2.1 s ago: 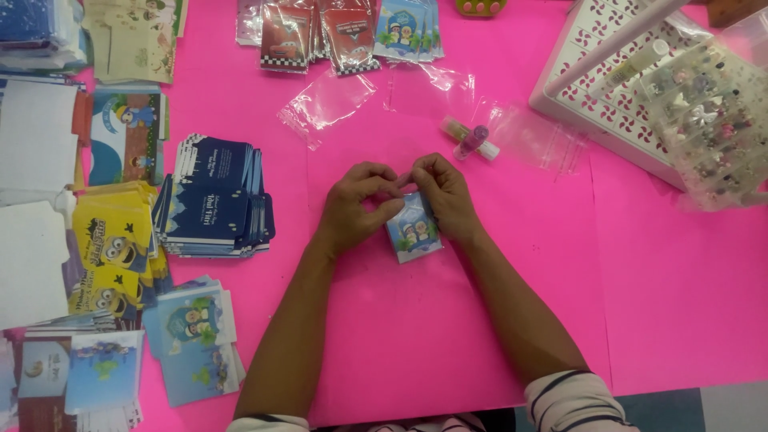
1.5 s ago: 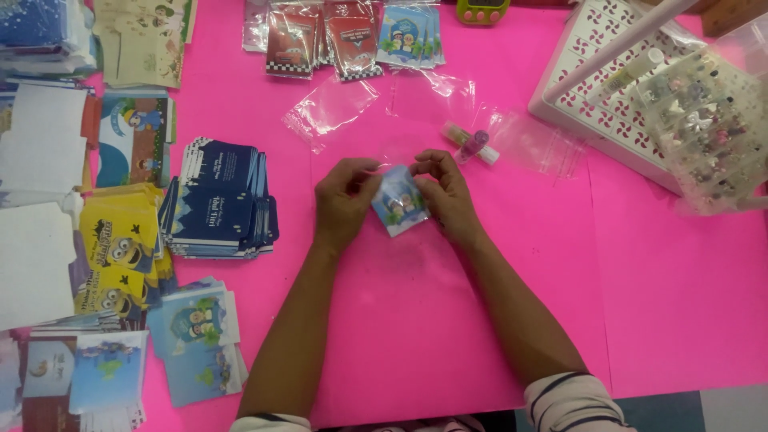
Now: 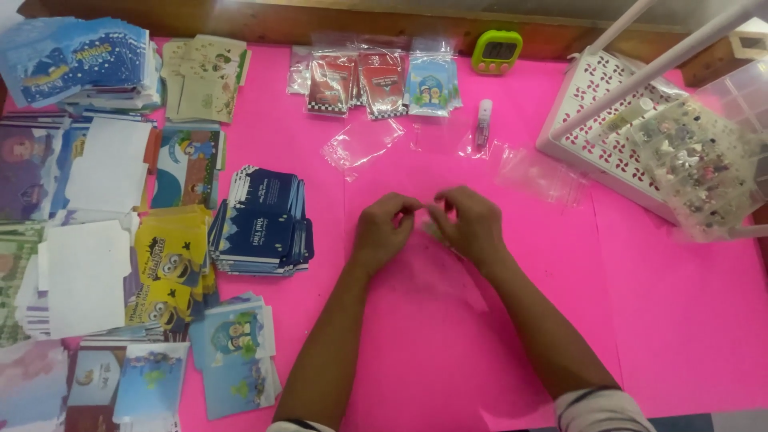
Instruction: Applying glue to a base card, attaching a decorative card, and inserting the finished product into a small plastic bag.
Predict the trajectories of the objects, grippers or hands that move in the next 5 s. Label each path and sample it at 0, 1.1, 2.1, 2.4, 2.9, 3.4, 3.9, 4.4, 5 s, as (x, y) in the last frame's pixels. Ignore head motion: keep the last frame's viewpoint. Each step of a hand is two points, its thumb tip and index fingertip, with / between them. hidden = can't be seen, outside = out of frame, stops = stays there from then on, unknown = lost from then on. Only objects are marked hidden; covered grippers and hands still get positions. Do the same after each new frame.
light blue folding card with white back: (232, 360) (232, 360) (227, 357) (226, 362) (231, 361) (397, 186) (417, 190) (410, 179) (413, 183)
purple glue stick: (482, 124) (482, 124) (482, 124) (482, 124) (482, 124) (482, 124) (482, 124) (482, 124) (466, 116)
yellow-green glue stick: (437, 226) (532, 170) stops
left hand: (412, 214)/(421, 206) (402, 208)/(414, 201) (387, 197)/(375, 167) (387, 199)/(376, 168) (384, 198)/(382, 177) (370, 199)/(365, 188) (386, 197)/(389, 189) (419, 215)/(420, 209) (416, 216)/(426, 209)
right hand: (427, 206)/(437, 200) (528, 184)/(547, 169) (259, 369)/(228, 357) (266, 359)/(255, 361) (259, 349)/(243, 344) (427, 197)/(429, 189) (442, 197)/(446, 181) (435, 195)/(441, 187) (457, 127)/(467, 125)

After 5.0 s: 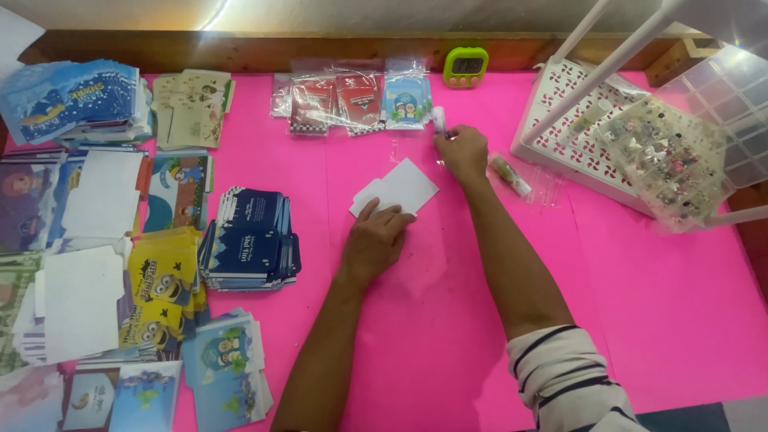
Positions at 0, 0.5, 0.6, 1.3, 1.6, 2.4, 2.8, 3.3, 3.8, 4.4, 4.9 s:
purple glue stick: (439, 127) (424, 200) (416, 206) (399, 222) (413, 212) (389, 203) (359, 195) (371, 206) (387, 221) (463, 181) (477, 195)
left hand: (401, 225)/(411, 218) (368, 223)/(375, 174) (368, 224)/(372, 173) (366, 223)/(358, 170) (365, 224)/(358, 169) (352, 206)/(328, 170) (353, 200)/(321, 171) (369, 203)/(325, 170) (350, 206)/(328, 169) (378, 214)/(363, 189) (377, 213)/(365, 193)
right hand: (437, 139)/(447, 136) (412, 215)/(416, 200) (401, 221)/(407, 207) (399, 235)/(397, 217) (410, 225)/(411, 208) (380, 212)/(383, 203) (357, 204)/(361, 192) (370, 217)/(375, 209) (388, 231)/(389, 221) (465, 194)/(475, 173) (479, 203)/(475, 172)

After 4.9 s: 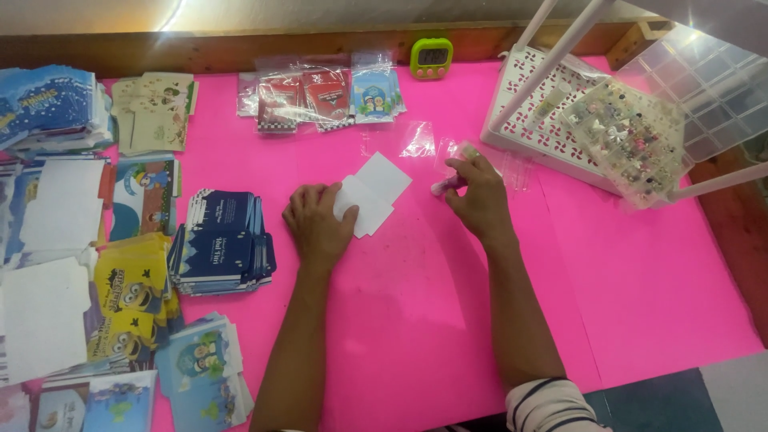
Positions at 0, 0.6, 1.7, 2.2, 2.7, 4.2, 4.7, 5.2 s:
left hand: (352, 208)/(338, 189) (351, 211)/(337, 188) (328, 204)/(325, 175) (354, 218)/(339, 174) (338, 206)/(336, 186) (377, 227)/(349, 182) (375, 226)/(351, 188) (374, 225)/(352, 191)
right hand: (451, 191)/(444, 161) (435, 192)/(446, 152) (359, 236)/(368, 211) (370, 224)/(369, 211) (382, 236)/(372, 211) (390, 196)/(381, 185) (386, 197)/(387, 180) (381, 199)/(390, 177)

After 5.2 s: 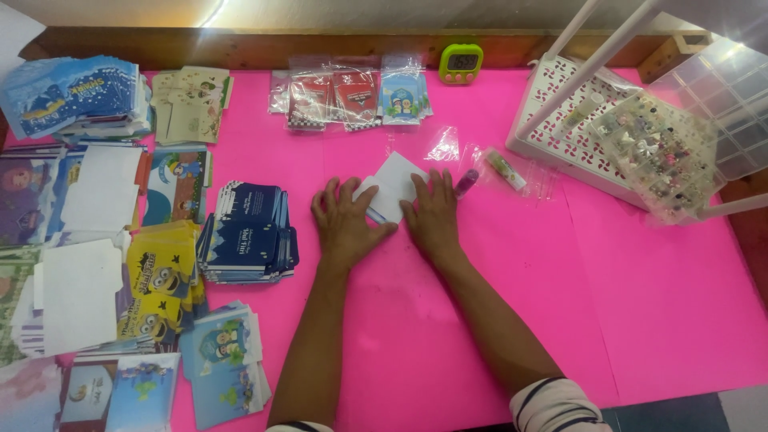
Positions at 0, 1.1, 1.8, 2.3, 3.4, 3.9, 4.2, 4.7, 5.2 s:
light blue folding card with white back: (390, 187) (381, 200) (380, 201) (369, 197) (343, 183) (371, 196) (368, 190) (368, 191) (359, 186)
small clear plastic bag: (425, 143) (425, 143) (425, 143) (425, 143) (404, 186) (391, 227) (397, 230) (403, 236) (398, 241)
left hand: (395, 226)/(375, 191) (394, 226)/(372, 190) (375, 213)/(374, 192) (356, 197)/(350, 182) (358, 192)/(351, 185) (379, 205)/(372, 204) (366, 196)/(366, 197) (349, 195)/(352, 193) (340, 196)/(345, 190)
right hand: (403, 200)/(413, 179) (413, 210)/(412, 171) (393, 214)/(391, 206) (400, 196)/(405, 166) (393, 193)/(397, 192) (392, 204)/(391, 182) (399, 196)/(394, 191) (405, 193)/(399, 193) (404, 207)/(401, 187)

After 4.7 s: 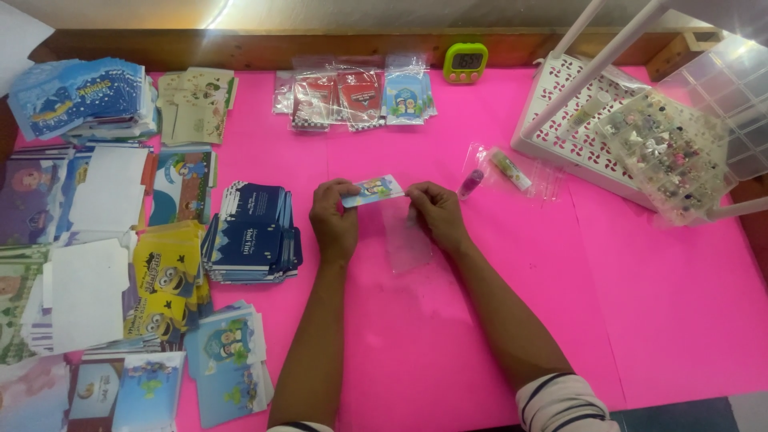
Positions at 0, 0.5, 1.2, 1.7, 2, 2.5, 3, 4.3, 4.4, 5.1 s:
left hand: (353, 195)/(357, 192) (344, 195)/(350, 190) (348, 197)/(349, 195) (349, 199)/(348, 196) (349, 202)/(351, 198) (357, 197)/(353, 183) (368, 201)/(331, 161) (360, 198)/(322, 163) (362, 199)/(324, 163) (367, 203)/(339, 164)
right hand: (410, 193)/(403, 193) (408, 207)/(406, 186) (398, 213)/(405, 175) (402, 223)/(402, 181) (402, 216)/(407, 173) (405, 212)/(408, 176) (403, 222)/(407, 173) (400, 219)/(402, 194) stops

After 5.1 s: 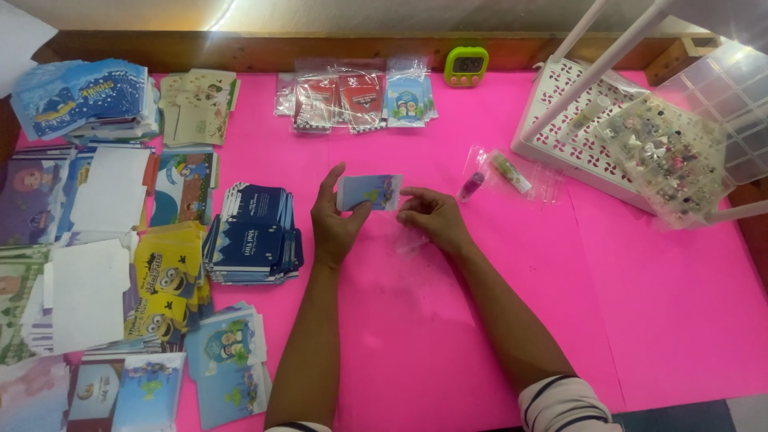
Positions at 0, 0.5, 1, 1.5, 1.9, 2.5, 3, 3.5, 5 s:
light blue folding card with white back: (368, 192) (367, 190) (363, 187) (373, 194) (372, 199) (375, 202) (381, 208) (391, 207) (394, 223)
small clear plastic bag: (406, 230) (405, 233) (401, 235) (408, 238) (413, 240) (416, 241) (420, 245) (414, 249) (394, 226)
left hand: (367, 205)/(340, 166) (365, 200)/(340, 164) (361, 200)/(332, 164) (365, 207)/(348, 167) (355, 209)/(350, 169) (357, 212)/(359, 174) (366, 204)/(367, 175) (364, 198)/(367, 186) (377, 201)/(376, 198)
right hand: (399, 219)/(400, 192) (397, 227)/(397, 199) (397, 232)/(393, 202) (393, 226)/(393, 191) (405, 216)/(401, 196) (407, 214)/(403, 199) (405, 217)/(399, 205) (398, 222)/(393, 208) (393, 229)/(378, 217)

